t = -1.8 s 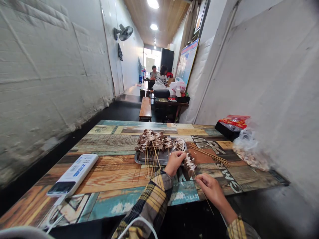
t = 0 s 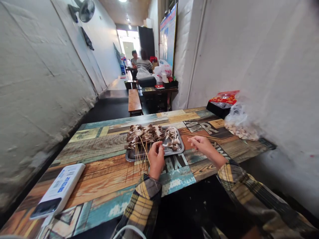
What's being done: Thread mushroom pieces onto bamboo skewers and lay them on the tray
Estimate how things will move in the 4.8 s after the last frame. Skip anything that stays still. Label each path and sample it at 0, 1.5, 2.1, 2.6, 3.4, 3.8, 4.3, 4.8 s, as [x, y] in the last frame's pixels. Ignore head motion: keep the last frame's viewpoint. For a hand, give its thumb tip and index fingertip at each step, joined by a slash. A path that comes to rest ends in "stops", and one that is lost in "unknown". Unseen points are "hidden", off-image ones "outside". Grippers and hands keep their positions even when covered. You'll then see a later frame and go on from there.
oyster mushroom piece: [163, 145] [176, 139] [176, 138] [175, 138] [174, 141] [175, 142] stops
thin bamboo skewer: hidden hidden hidden [194, 132] [192, 151] [191, 153] [190, 161] [192, 163]
left hand: [162, 146]/[162, 143] [175, 138]/[173, 137] [175, 138]/[174, 139] [174, 139]/[171, 140] [174, 139]/[170, 137] stops
right hand: [190, 139]/[188, 142] [197, 136]/[197, 137] [191, 130]/[192, 132] [192, 127]/[189, 126] [188, 151]/[185, 151] [186, 149]/[183, 149] [179, 150]/[174, 147] [178, 149]/[174, 145]

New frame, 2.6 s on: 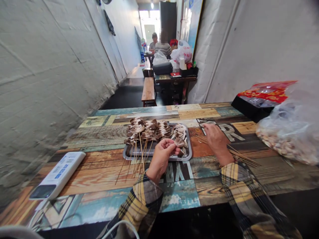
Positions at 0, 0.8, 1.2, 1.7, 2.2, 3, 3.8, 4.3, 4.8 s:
thin bamboo skewer: [207, 135] [198, 170] [197, 170] [195, 179] [197, 180] [196, 179] [196, 179] stops
left hand: [178, 144]/[174, 143] [177, 144]/[173, 140] [178, 147]/[174, 140] [175, 145]/[171, 139] [178, 145]/[173, 139] [178, 145]/[173, 139] [179, 147]/[177, 146] [180, 150]/[179, 149] [182, 150]/[181, 151]
right hand: [206, 130]/[202, 126] [193, 168]/[188, 168] [190, 162]/[187, 161] [183, 159]/[176, 154] [182, 156]/[177, 149] [183, 155]/[178, 149] [183, 157]/[177, 152] [182, 157]/[178, 156] [182, 156]/[182, 160]

